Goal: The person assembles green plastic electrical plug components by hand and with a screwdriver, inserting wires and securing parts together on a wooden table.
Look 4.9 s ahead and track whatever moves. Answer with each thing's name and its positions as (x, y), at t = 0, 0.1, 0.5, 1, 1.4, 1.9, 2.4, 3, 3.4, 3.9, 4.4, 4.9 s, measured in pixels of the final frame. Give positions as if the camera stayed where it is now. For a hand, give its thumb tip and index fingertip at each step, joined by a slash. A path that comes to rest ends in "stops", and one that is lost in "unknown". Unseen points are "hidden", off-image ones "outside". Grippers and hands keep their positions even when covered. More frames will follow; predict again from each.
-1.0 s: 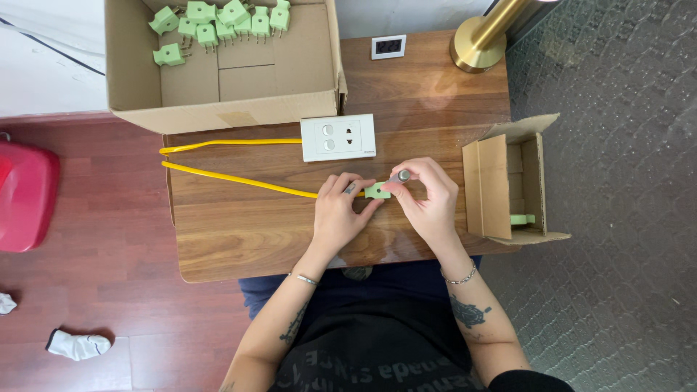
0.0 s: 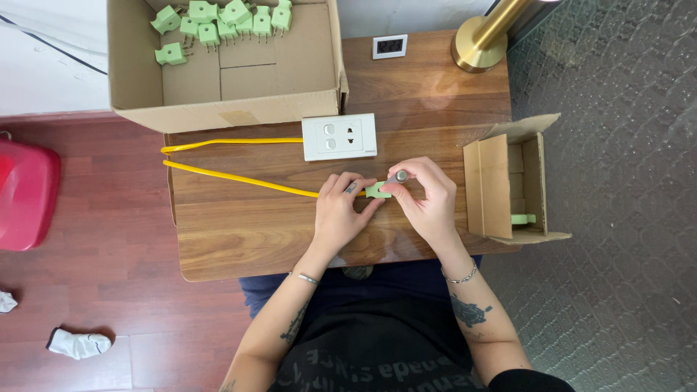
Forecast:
small screwdriver with silver cap: (397, 177) (398, 178) (397, 179) (393, 184) (395, 189) (391, 183) (396, 186) (399, 189) (399, 185) (392, 182) (389, 189) (397, 186)
right hand: (381, 180)/(390, 174) (381, 180)/(391, 173) (380, 181)/(388, 175) (386, 183)/(377, 181) (383, 199)/(387, 182) (391, 186)/(379, 173) (391, 190)/(381, 183) (387, 193)/(388, 184) (384, 195)/(390, 175) (395, 184)/(376, 177) (382, 193)/(382, 186) (379, 196)/(388, 179)

